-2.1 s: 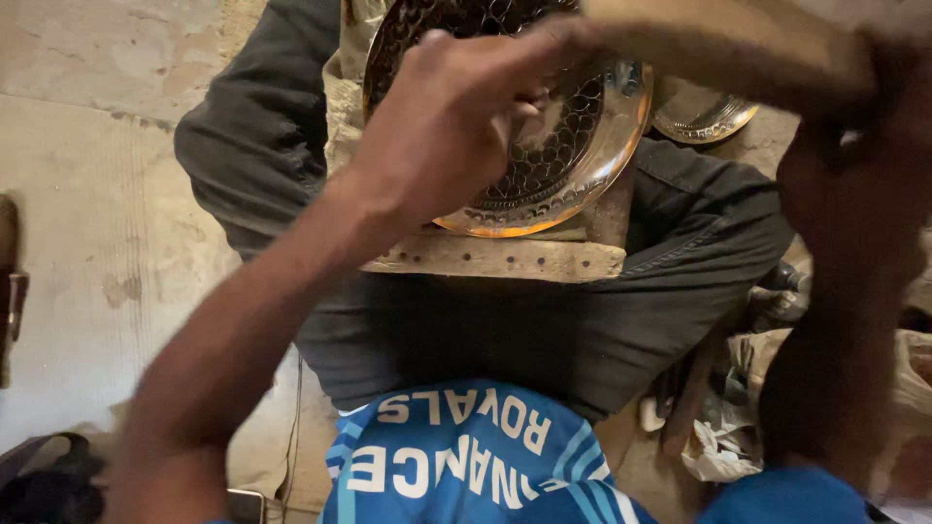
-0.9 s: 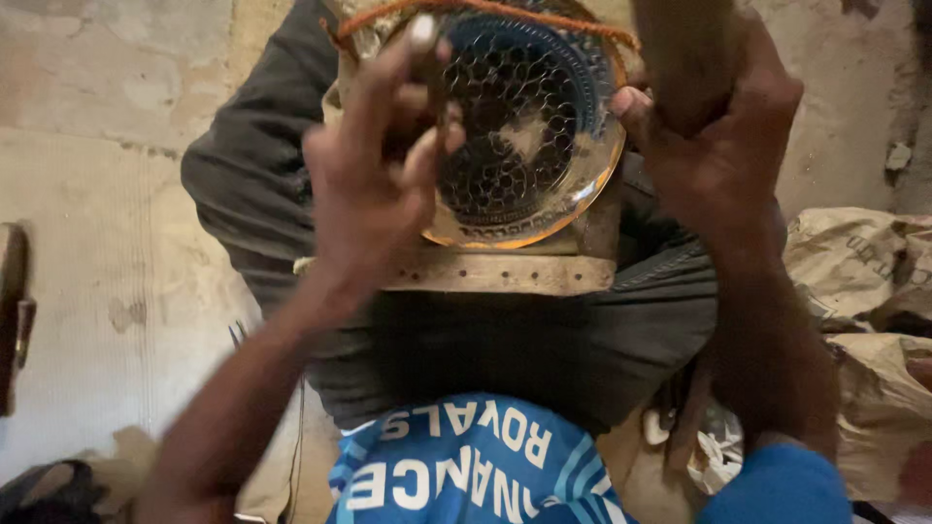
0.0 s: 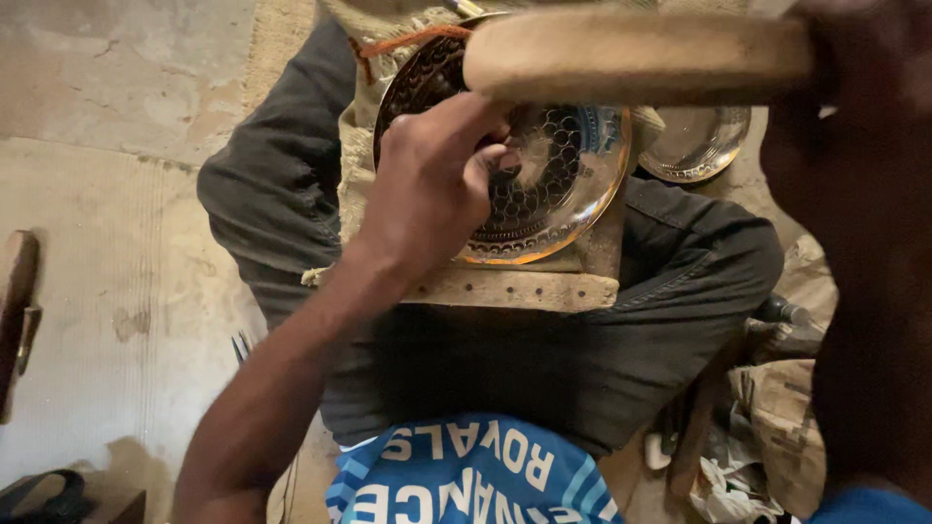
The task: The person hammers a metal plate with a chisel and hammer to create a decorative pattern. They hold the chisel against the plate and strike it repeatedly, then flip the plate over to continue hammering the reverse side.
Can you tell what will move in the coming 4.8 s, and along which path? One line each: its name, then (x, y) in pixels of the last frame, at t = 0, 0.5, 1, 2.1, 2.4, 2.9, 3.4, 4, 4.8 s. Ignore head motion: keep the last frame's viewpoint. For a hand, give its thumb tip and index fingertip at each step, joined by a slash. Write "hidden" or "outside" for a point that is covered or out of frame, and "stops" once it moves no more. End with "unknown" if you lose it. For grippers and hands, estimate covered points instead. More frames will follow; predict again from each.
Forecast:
metal chisel with red tip: (498, 134) (461, 148) (458, 133) (581, 139) (562, 137) (504, 86) (530, 104) (444, 135) (514, 100)
flat wooden mallet: (648, 58) (481, 75) (531, 27) (803, 118) (672, 147) (733, 90) (840, 91) (484, 66) hidden
left hand: (493, 139)/(530, 63) (486, 157)/(429, 117) (485, 159)/(443, 109) (530, 145)/(603, 108) (516, 135)/(592, 91) (500, 134)/(513, 56) (496, 138)/(528, 72) (478, 153)/(420, 112) (488, 137)/(505, 70)
right hand: (796, 97)/(801, 68) (734, 70)/(734, 29) (719, 79)/(708, 22) (734, 191)/(788, 153) (713, 186)/(733, 172) (655, 157)/(707, 123) (795, 133)/(796, 88) (817, 113)/(817, 85) (820, 140)/(824, 113)

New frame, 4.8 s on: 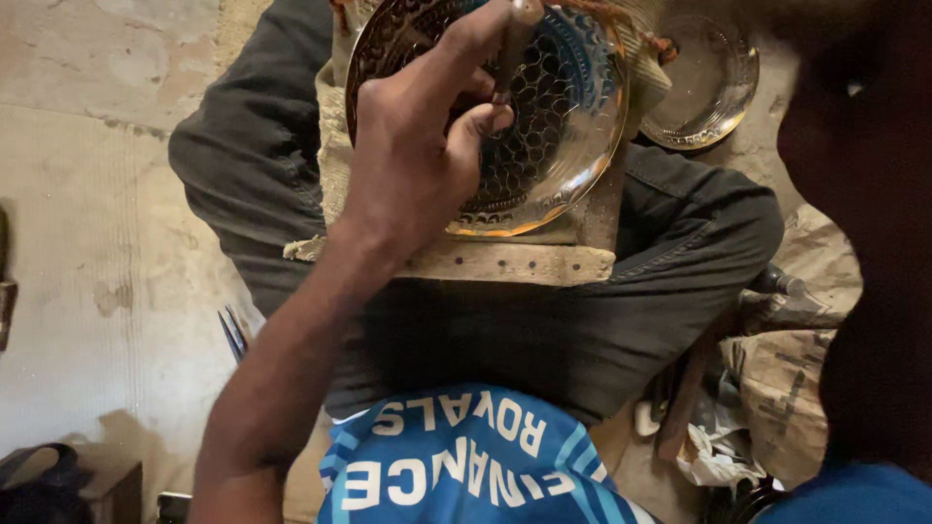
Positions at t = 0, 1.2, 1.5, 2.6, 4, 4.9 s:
metal chisel with red tip: (510, 58) (566, 73) (566, 81) (574, 85) (591, 150) (467, 66)
flat wooden mallet: hidden (724, 98) (735, 92) (768, 70) (717, 175) (643, 164)
left hand: (481, 99)/(500, 23) (511, 97)/(574, 45) (515, 96)/(582, 51) (521, 109)/(586, 51) (526, 122)/(599, 131) (451, 30)/(453, 41)
right hand: (830, 104)/(836, 75) (734, 182)/(751, 144) (737, 136)/(771, 140) (763, 154)/(804, 145) (703, 153)/(738, 156) (622, 204)/(654, 217)

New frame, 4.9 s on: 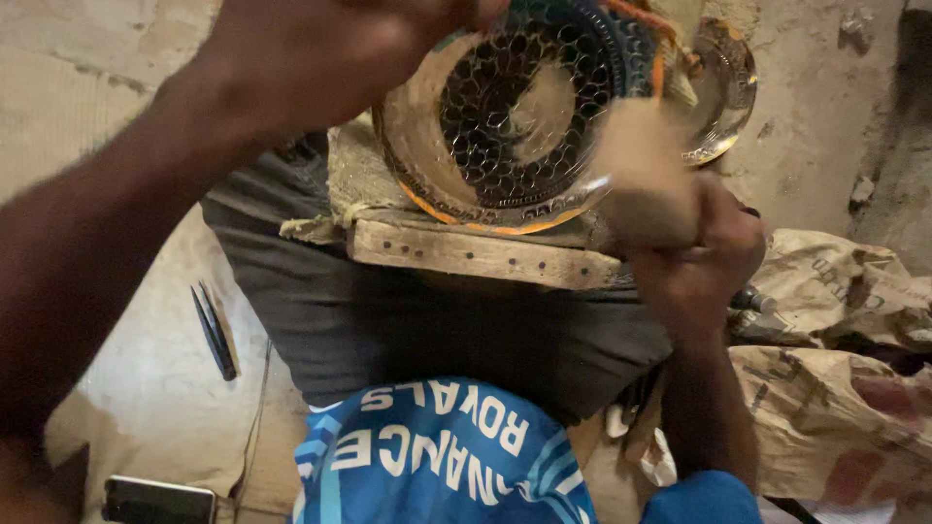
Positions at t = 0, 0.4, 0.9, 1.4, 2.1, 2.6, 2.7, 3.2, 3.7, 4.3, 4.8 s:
metal chisel with red tip: (496, 56) outside (505, 38) (561, 68) (521, 51) (483, 67) (483, 82) (539, 55) (601, 112) (585, 152) outside
flat wooden mallet: (645, 175) (596, 46) (605, 52) (703, 82) (590, 36) (527, 10) (496, 22) (791, 81) (819, 135) (819, 201) (581, 98)
left hand: (484, 17)/(482, 27) (443, 49)/outside (496, 99)/(527, 15) (512, 97)/(579, 21) (501, 91)/(522, 8) (499, 99)/(470, 22) (501, 103)/(468, 26) (505, 101)/(540, 19) (550, 108)/(635, 84) (503, 132)/(608, 142) (500, 59)/outside
right hand: (620, 212)/(649, 227) (620, 153)/(648, 122) (627, 149)/(652, 104) (669, 136)/(725, 90) (770, 115)/(786, 97) (754, 114)/(773, 106) (753, 119)/(775, 110) (741, 121)/(763, 122) (711, 166)/(734, 172) (684, 198)/(728, 188) (611, 173)/(646, 161)

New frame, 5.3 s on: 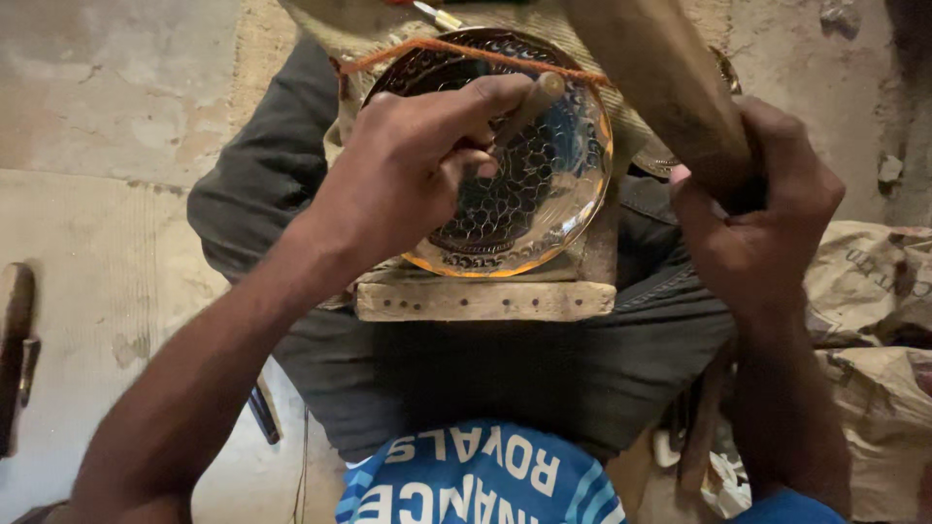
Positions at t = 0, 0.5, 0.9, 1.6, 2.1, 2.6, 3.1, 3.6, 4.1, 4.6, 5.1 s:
metal chisel with red tip: (520, 119) (485, 120) (437, 125) (514, 132) (560, 179) (526, 134) (486, 83) (526, 126) (453, 114) (464, 118) (530, 134)
flat wooden mallet: (670, 87) (717, 32) outside (827, 64) (669, 192) (699, 196) (656, 37) (666, 62) (528, 17) (516, 27) (651, 82)
left hand: (487, 150)/(532, 77) (459, 158)/(477, 89) (455, 163)/(428, 108) (485, 159)/(521, 87) (501, 170)/(592, 162) (501, 113)/(565, 75) (482, 137)/(499, 63) (494, 157)/(549, 84) (469, 153)/(446, 78) (463, 161)/(457, 93) (496, 160)/(517, 125)
right hand: (687, 169)/(725, 124) (718, 93)/(760, 32) (704, 51)/(715, 15) (716, 136)/(735, 136) (680, 217)/(696, 211) (643, 227)/(672, 200) (603, 132)/(648, 104) (710, 150)/(745, 119) (690, 65)/outside (716, 95)/(718, 54) (700, 142)/(736, 129)

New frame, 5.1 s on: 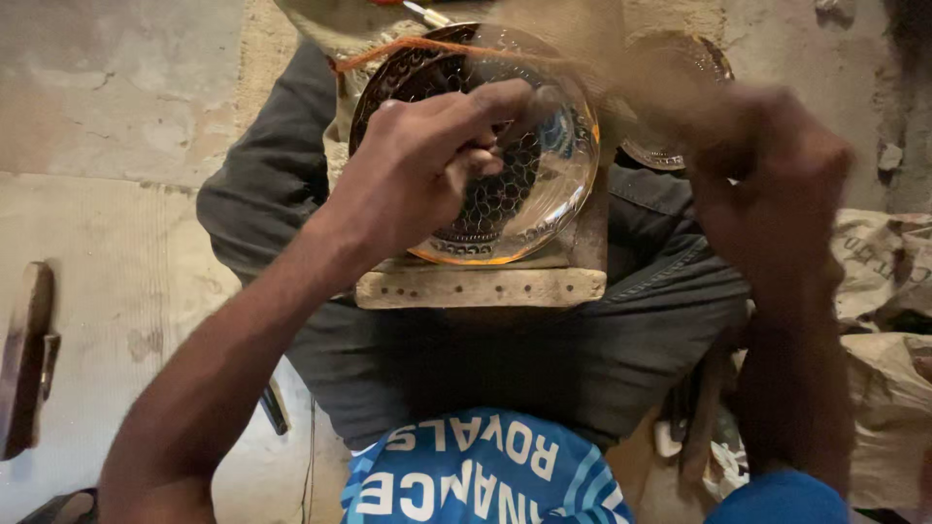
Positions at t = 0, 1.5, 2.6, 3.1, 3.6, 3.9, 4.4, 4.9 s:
metal chisel with red tip: (520, 125) (252, 149) (317, 206) (260, 258) (281, 302) (286, 258) hidden hidden
flat wooden mallet: (641, 73) (633, 281) (624, 276) stops
metal plate with honeycomb pattern: (475, 144) (475, 144) (785, 145) (817, 111) (784, 139) (803, 136) stops
metal plate with smooth center: (670, 102) (670, 102) (670, 102) (670, 102) (670, 102) (670, 102) (690, 107) (783, 73)
left hand: (489, 152)/(507, 117) (299, 166)/(244, 127) (354, 230)/(319, 187) (311, 242)/(271, 214) (307, 253)/(269, 228) (333, 257)/(300, 222) (386, 36)/outside outside
right hand: (689, 130)/(723, 116) (623, 207)/(624, 195) (883, 137)/(863, 144) (809, 141)/(802, 145) (770, 171)/(763, 177) (741, 128)/(757, 126) (716, 96)/(748, 70) (836, 91)/(888, 52)

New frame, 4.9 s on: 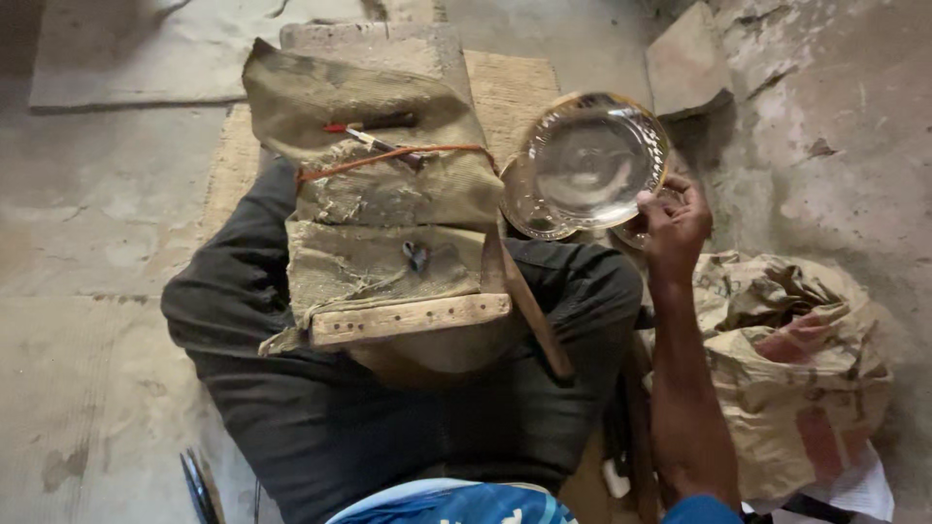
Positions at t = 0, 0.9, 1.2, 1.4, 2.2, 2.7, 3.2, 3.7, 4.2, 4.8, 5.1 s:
metal chisel with red tip: hidden hidden hidden hidden (136, 112) (344, 114) (366, 149) (360, 150) (348, 160) (311, 256) (399, 249)
flat wooden mallet: (534, 310) (534, 310) (534, 310) (534, 310) (534, 310) (534, 310) (534, 310) (534, 310) (534, 310) (536, 292) (536, 285)
metal plate with smooth center: (593, 160) (446, 197) (446, 204) (443, 208) (408, 225) stops
orange cord: (393, 153) (393, 153) (393, 153) (393, 153) (393, 153) (422, 147) (412, 151) (412, 161) (413, 180) (402, 170) (402, 170)
left hand: (344, 38)/(331, 1) (323, 17)/(329, 2) (323, 20)/(331, 10) (320, 23)/(334, 21) (221, 122)/(269, 128) (361, 114)/(374, 123) (382, 149)/(394, 130) (373, 150)/(384, 133) (364, 158)/(366, 165) (318, 272)/(326, 251) (410, 275)/(411, 237)
right hand: (633, 171)/(654, 149) (521, 212)/(527, 183) (522, 218)/(530, 192) (520, 225)/(528, 198) (503, 205)/(491, 179) (462, 123)/(463, 141) (453, 170)/(456, 167) (461, 167)/(463, 158) (468, 176)/(466, 185) (502, 337)/(519, 288) (520, 318)/(527, 290)

